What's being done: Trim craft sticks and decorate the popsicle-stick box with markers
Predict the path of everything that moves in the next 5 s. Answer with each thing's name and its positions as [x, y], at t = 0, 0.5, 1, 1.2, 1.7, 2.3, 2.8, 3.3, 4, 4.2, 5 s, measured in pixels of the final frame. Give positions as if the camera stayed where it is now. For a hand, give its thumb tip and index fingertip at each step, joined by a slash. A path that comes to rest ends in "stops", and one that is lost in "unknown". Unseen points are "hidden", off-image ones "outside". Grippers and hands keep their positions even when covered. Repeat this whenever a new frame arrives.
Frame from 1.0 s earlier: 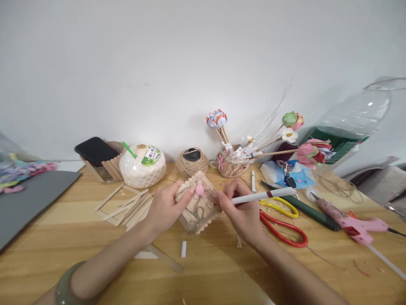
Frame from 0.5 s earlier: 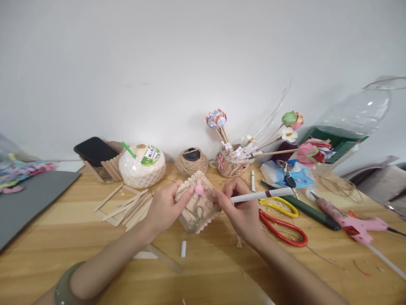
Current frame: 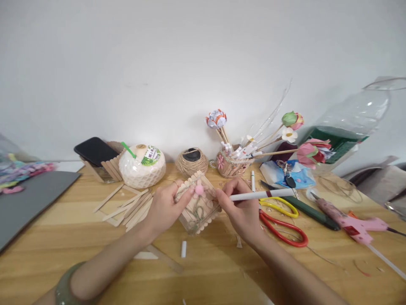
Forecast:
right hand: [216, 189]/[227, 199] [214, 189]/[226, 200] [215, 190]/[226, 201] [213, 191]/[225, 202] [214, 190]/[225, 200] [213, 191]/[223, 201] [211, 193]/[222, 202] [210, 194]/[222, 203] [210, 196]/[222, 205] [211, 196]/[222, 207] [213, 199]/[229, 207]

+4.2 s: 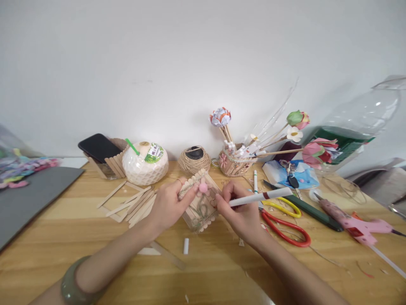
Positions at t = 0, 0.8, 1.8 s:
popsicle-stick box with twine bow and pink pom-pom: [201, 201] [202, 201] [199, 189]
white marker with brown band: [256, 197] [260, 194] [292, 184]
left hand: [195, 187]/[185, 198] [195, 187]/[186, 198] [204, 200]/[201, 194]
right hand: [214, 195]/[226, 206] [217, 198]/[233, 206] [258, 169]/[260, 182]

